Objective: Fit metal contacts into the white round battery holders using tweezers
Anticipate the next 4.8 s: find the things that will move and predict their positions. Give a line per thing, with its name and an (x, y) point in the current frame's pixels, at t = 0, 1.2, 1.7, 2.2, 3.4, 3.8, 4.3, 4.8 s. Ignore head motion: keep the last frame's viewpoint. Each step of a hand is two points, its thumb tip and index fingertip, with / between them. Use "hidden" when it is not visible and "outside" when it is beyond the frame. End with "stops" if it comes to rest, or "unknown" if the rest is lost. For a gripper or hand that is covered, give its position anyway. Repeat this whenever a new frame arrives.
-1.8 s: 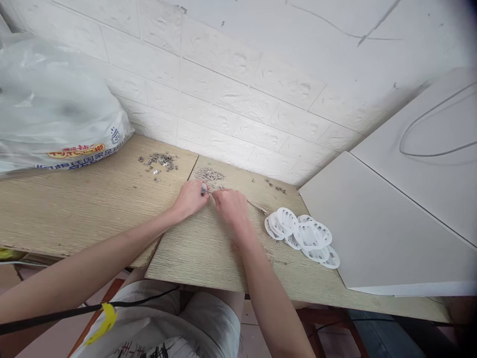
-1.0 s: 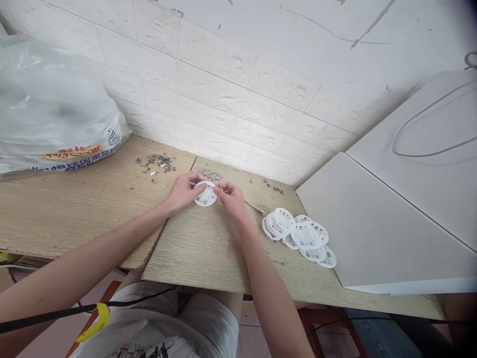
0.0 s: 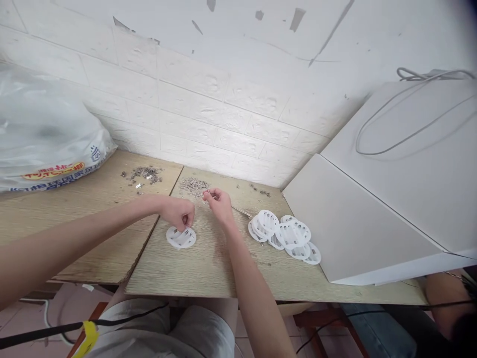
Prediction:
blue-handled screwdriver: hidden (208, 194) (203, 198) hidden hidden (178, 197) stops
white round battery holder: (181, 237) (181, 197) (185, 199) (221, 187) (258, 218) hidden hidden hidden
bunch of white battery holders: (265, 226) (265, 226) (265, 226) (265, 226) (265, 226) (256, 223) (254, 221) (254, 217)
left hand: (183, 228)/(184, 233) (192, 196)/(195, 196) (188, 193)/(189, 191) (188, 191)/(190, 189) (198, 201)/(207, 213) (180, 178)/(191, 192) stops
right hand: (205, 192)/(204, 196) (203, 192)/(201, 195) (195, 199)/(195, 197) (228, 191)/(232, 187) (197, 210)/(195, 208) (247, 222)/(252, 213) (255, 226)/(257, 212) (252, 220)/(255, 206)

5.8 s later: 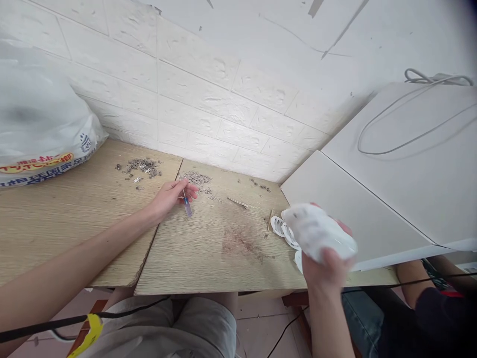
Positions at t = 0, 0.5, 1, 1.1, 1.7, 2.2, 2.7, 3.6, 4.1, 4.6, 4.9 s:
bunch of white battery holders: (258, 278) (258, 307) hidden hidden hidden hidden hidden hidden hidden hidden hidden
bunch of white battery holders: (299, 230) (299, 230) (299, 230) (299, 230) (291, 225) (290, 221) (296, 218) (282, 271) (271, 311) hidden hidden
white round battery holder: hidden (278, 225) (278, 225) (278, 225) (278, 225) (279, 217) (280, 214) (276, 213) stops

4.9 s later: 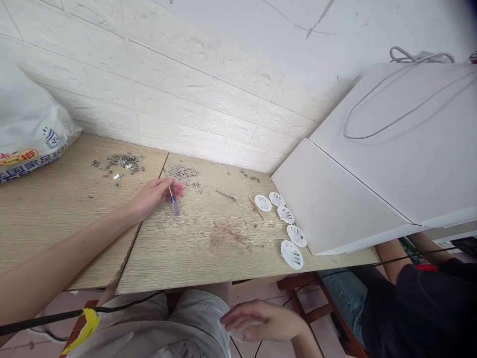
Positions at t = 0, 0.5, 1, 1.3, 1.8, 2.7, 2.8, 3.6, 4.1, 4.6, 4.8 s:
blue-handled screwdriver: (172, 197) (173, 198) (173, 198) (173, 197) (173, 199) (167, 217) stops
white round battery holder: (263, 203) (260, 202) (275, 198) (269, 199) (262, 194) (195, 201) stops
white round battery holder: (285, 215) (285, 215) (285, 215) (285, 215) (285, 215) (285, 215) (285, 215) (285, 215) (285, 215) (268, 200) (268, 201)
white round battery holder: (297, 236) (297, 236) (297, 236) (297, 236) (297, 236) (297, 236) (297, 236) (281, 215) (283, 213) (273, 202) (272, 200)
white round battery holder: (291, 255) (291, 255) (291, 255) (291, 255) (291, 255) (287, 252) (289, 251) (272, 237) stops
left hand: (176, 176)/(184, 189) (178, 176)/(184, 189) (177, 177)/(184, 190) (177, 177)/(183, 190) (180, 179)/(186, 190) (197, 195)/(192, 201) stops
right hand: (247, 334)/(228, 322) (259, 200)/(257, 192) (281, 192)/(277, 190) (269, 197)/(270, 191) (261, 188)/(261, 183) (293, 245)/(294, 237) (290, 246)/(289, 240) (286, 221)/(286, 211) (275, 215)/(284, 204) (267, 208)/(270, 193) (267, 205)/(270, 194)

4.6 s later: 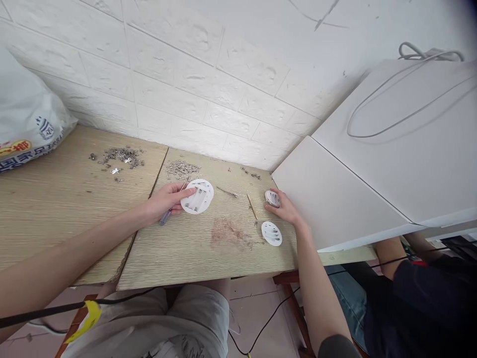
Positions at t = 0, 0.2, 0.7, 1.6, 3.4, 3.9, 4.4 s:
blue-handled screwdriver: (168, 211) (168, 211) (168, 212) (167, 214) (165, 209) (170, 209) (181, 202)
white round battery holder: (271, 198) (272, 198) (278, 209) (248, 213) hidden hidden hidden
white round battery holder: (274, 199) (273, 197) (279, 208) (252, 212) hidden hidden hidden
white round battery holder: (271, 234) (271, 234) (271, 234) (242, 214) hidden hidden hidden
left hand: (198, 191)/(191, 197) (199, 191)/(191, 198) (199, 192)/(192, 197) (199, 190)/(195, 197) (187, 183)/(195, 188) (188, 181)/(198, 193) (181, 176)/(199, 183)
right hand: (267, 205)/(270, 190) (267, 202)/(271, 192) (273, 212)/(277, 196) (236, 222)/(244, 196) unknown

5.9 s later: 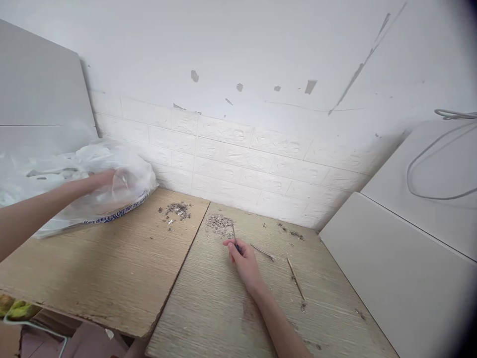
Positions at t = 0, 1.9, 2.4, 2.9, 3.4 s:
white round battery holder: hidden hidden hidden (202, 243) (225, 251)
right hand: (228, 242)/(223, 244) (227, 244)/(220, 248) (227, 244)/(221, 247) (238, 236)/(228, 241) (236, 248)/(231, 238)

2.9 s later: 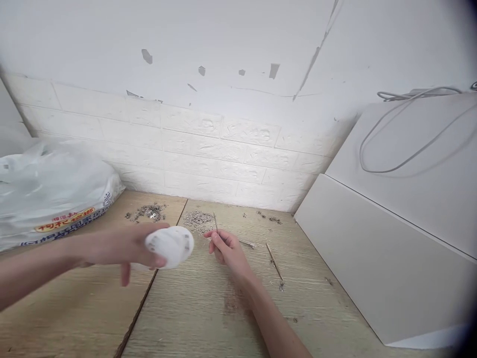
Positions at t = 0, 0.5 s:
blue-handled screwdriver: (218, 230) (217, 240)
white round battery holder: (171, 246) (200, 250)
left hand: (171, 264)/(183, 238) (203, 265)/(205, 254)
right hand: (213, 232)/(204, 238) (210, 244)/(207, 234)

